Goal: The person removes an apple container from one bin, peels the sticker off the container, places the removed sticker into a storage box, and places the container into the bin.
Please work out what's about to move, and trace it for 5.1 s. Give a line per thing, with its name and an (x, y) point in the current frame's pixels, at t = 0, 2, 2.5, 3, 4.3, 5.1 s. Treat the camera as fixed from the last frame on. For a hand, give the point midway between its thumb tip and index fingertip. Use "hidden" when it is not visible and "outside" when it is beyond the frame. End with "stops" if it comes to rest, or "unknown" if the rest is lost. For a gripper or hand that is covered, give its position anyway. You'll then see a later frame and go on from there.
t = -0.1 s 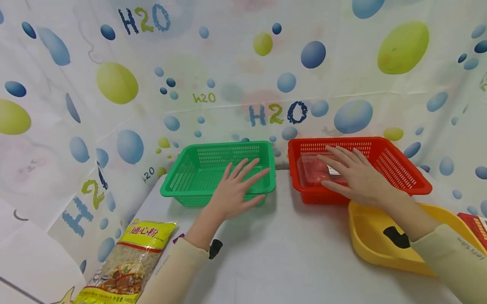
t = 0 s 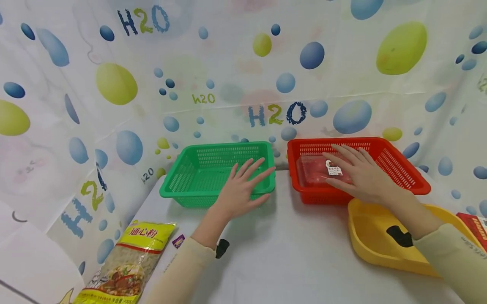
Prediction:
clear plastic container of red fruit: (332, 171) hidden hidden (338, 167) (343, 152) (308, 166)
white fruit label sticker: (333, 168) hidden hidden (332, 164) (338, 140) (303, 156)
left hand: (266, 181) (293, 180) (294, 180) (293, 180) (291, 173) (255, 168)

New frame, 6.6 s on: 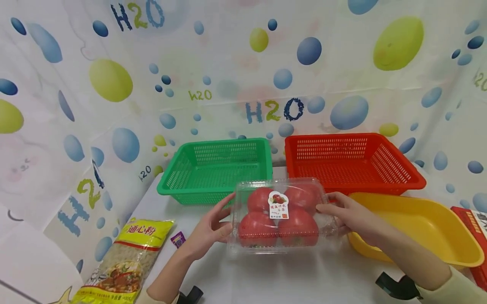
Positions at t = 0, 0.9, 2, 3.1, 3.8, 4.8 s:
clear plastic container of red fruit: (281, 215) (279, 228) stops
white fruit label sticker: (279, 205) (277, 219) (278, 219) (278, 219) (278, 219) (301, 202)
left hand: (229, 208) (233, 221) (238, 205) stops
right hand: (313, 202) (306, 215) (292, 184) (268, 207) (271, 207) (294, 190)

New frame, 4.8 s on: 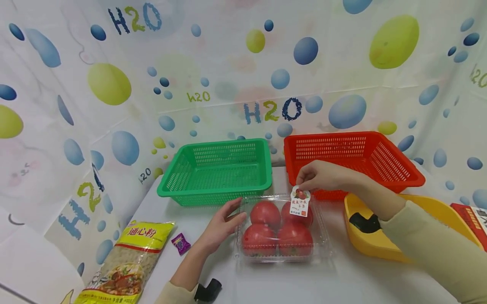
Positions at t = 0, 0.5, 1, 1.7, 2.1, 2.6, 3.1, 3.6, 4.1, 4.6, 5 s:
white fruit label sticker: (300, 202) (334, 198) (363, 205) (372, 228) (370, 232) stops
right hand: (293, 190) (328, 188) (357, 195) (364, 216) (364, 218) (362, 209) (333, 194) (315, 197) (309, 211) (305, 217) (308, 216)

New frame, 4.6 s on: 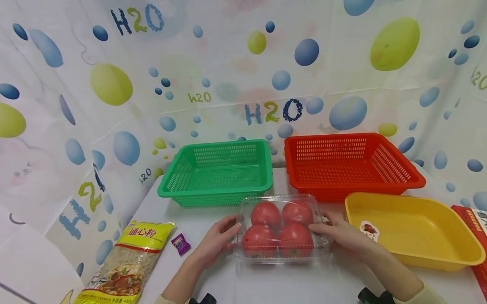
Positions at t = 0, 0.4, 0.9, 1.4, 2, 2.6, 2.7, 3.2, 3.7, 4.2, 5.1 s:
clear plastic container of red fruit: (281, 229) (281, 227) (281, 225) (282, 218) (273, 185) (257, 161) (256, 158) (243, 148) (231, 142) (224, 142) (217, 162)
left hand: (234, 220) (233, 218) (230, 215) (228, 210) (217, 183) (195, 190) (191, 193) (180, 196) (174, 194) stops
right hand: (306, 218) (309, 217) (311, 214) (313, 204) (303, 173) (283, 148) (281, 144) (266, 135) (253, 131) (243, 130) (232, 148)

